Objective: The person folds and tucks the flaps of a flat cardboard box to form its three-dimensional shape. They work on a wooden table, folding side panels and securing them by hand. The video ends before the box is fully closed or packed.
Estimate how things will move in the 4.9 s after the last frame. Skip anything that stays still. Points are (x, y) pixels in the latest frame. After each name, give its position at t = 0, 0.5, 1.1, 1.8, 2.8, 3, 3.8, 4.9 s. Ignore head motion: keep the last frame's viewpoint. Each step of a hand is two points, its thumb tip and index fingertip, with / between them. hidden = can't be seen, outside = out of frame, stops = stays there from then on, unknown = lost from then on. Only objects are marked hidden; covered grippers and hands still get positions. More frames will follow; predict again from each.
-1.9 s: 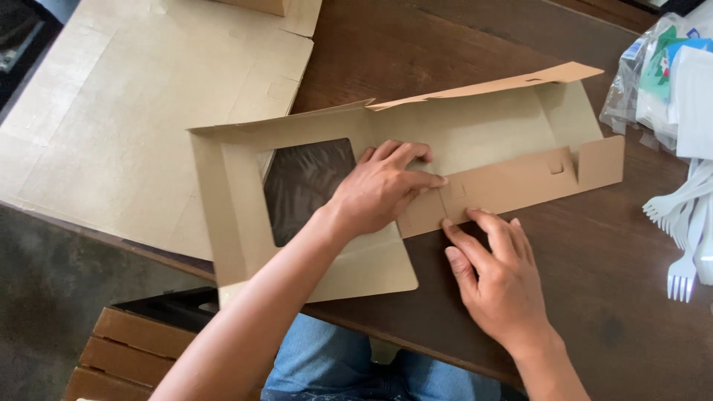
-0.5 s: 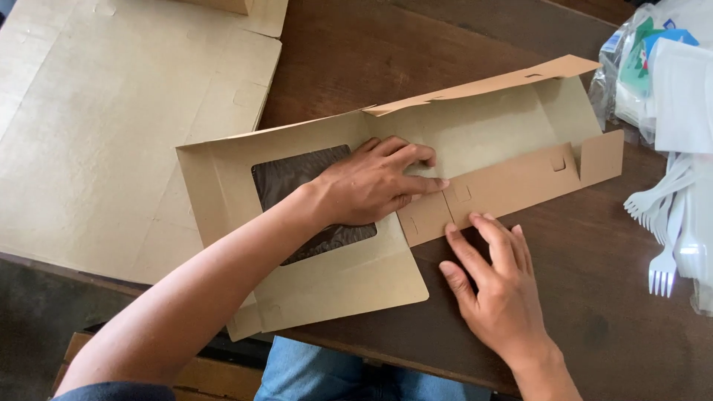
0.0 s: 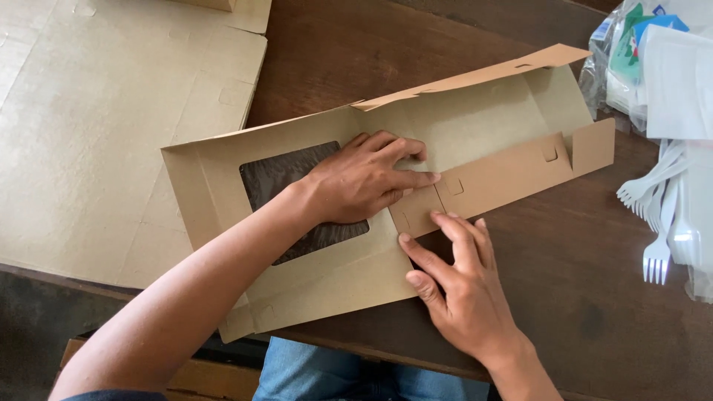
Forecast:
right hand: (413, 275)/(404, 242) (454, 254)/(451, 224) (434, 264)/(427, 233) (406, 272)/(402, 241) (406, 269)/(403, 239) (431, 260)/(425, 234) (448, 252)/(442, 227) (647, 137)/(656, 128)

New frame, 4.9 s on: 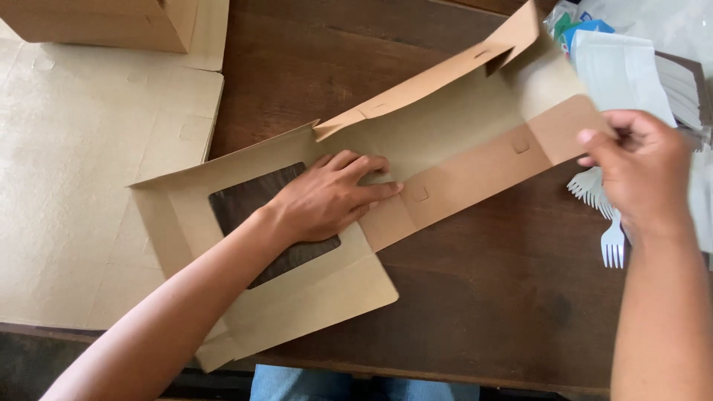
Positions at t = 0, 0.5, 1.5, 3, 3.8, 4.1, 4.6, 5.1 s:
brown cardboard box with clear window: (362, 179) (432, 153) (426, 153) (423, 149) (422, 150) (423, 149) (421, 150) (417, 151)
left hand: (376, 203)/(398, 190) (451, 174)/(467, 156) (368, 266)/(368, 264) (319, 264)/(316, 243) (306, 273)/(312, 260) (320, 247)/(345, 243) (319, 245)/(345, 241) (324, 243)/(345, 236)
right hand: (584, 132)/(591, 124) (663, 98)/(679, 86) (616, 138)/(634, 105) (435, 222)/(429, 213) (437, 222)/(428, 207) (436, 225)/(427, 209) (384, 270)/(365, 256) (332, 320)/(302, 285)

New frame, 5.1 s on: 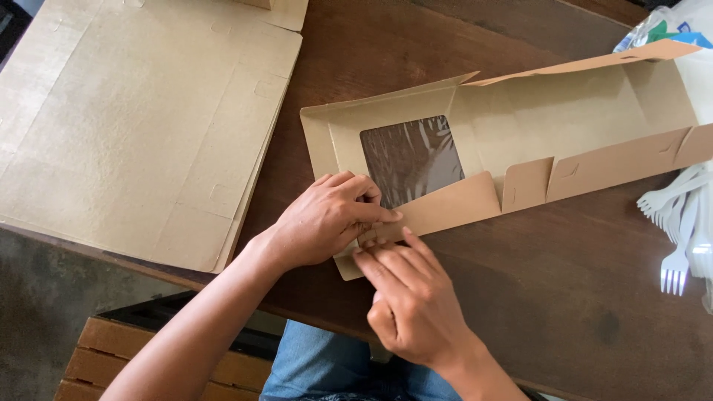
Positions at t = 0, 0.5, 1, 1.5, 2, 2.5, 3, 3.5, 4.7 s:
right hand: (381, 294)/(355, 256) (409, 278)/(388, 224) (492, 257)/(472, 220) (508, 253)/(485, 218) (487, 254)/(470, 220) (400, 273)/(379, 241) (403, 272)/(376, 245) (492, 249)/(469, 216) (387, 278)/(365, 256)

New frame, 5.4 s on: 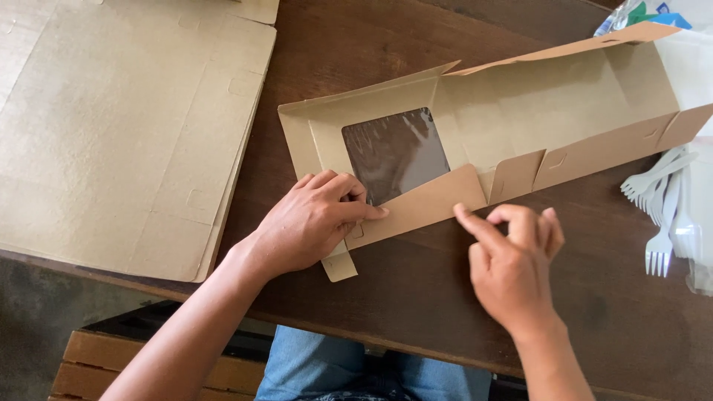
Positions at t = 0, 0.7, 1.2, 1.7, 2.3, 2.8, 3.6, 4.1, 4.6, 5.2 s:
right hand: (484, 241)/(461, 211) (450, 249)/(431, 219) (375, 273)/(352, 250) (395, 260)/(391, 234) (488, 233)/(480, 204) (418, 255)/(410, 210) (426, 257)/(409, 227) (489, 237)/(479, 207) (437, 252)/(425, 215) (383, 274)/(360, 244)

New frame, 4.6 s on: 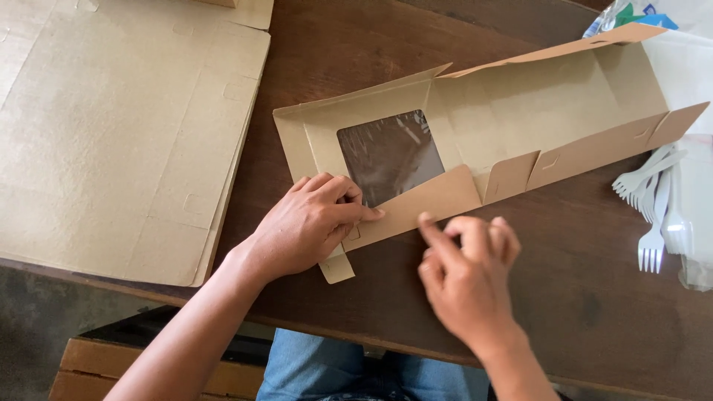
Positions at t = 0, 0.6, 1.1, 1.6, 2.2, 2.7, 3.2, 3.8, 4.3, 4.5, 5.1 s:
left hand: (352, 217)/(379, 219) (352, 221)/(379, 218) (355, 223)/(368, 222) (362, 229)/(368, 221) (361, 228)/(380, 217) (362, 228)/(379, 218) (358, 234)/(361, 232) (356, 270)/(359, 244) (336, 229)/(360, 234) (338, 226)/(359, 232) (331, 225)/(358, 228)
right hand: (434, 252)/(421, 215) (381, 275)/(357, 245) (475, 240)/(456, 212) (479, 236)/(461, 208) (373, 281)/(355, 249) (420, 259)/(401, 225) (488, 237)/(470, 205) (491, 234)/(472, 203) (484, 234)/(464, 207) (437, 253)/(413, 220) (341, 289)/(318, 261)

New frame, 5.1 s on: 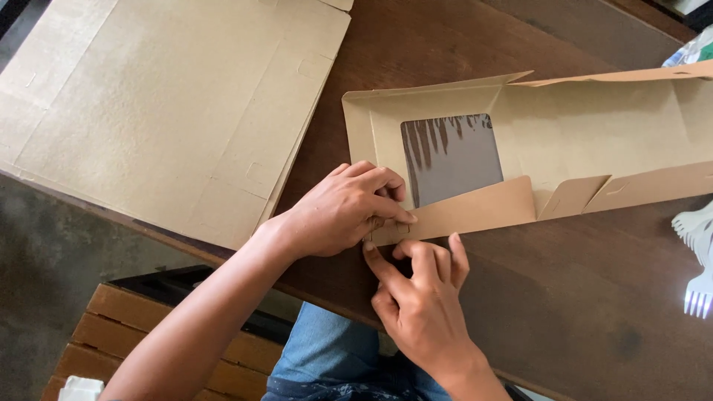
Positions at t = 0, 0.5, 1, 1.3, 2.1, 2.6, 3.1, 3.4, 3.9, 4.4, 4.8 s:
right hand: (385, 281)/(366, 249) (406, 276)/(388, 248) (393, 276)/(382, 247) (401, 273)/(384, 246) (384, 282)/(371, 251) (377, 281)/(367, 248) (404, 274)/(391, 246) (389, 276)/(381, 246) (399, 273)/(390, 244) (400, 272)/(390, 244) (397, 273)/(396, 239)

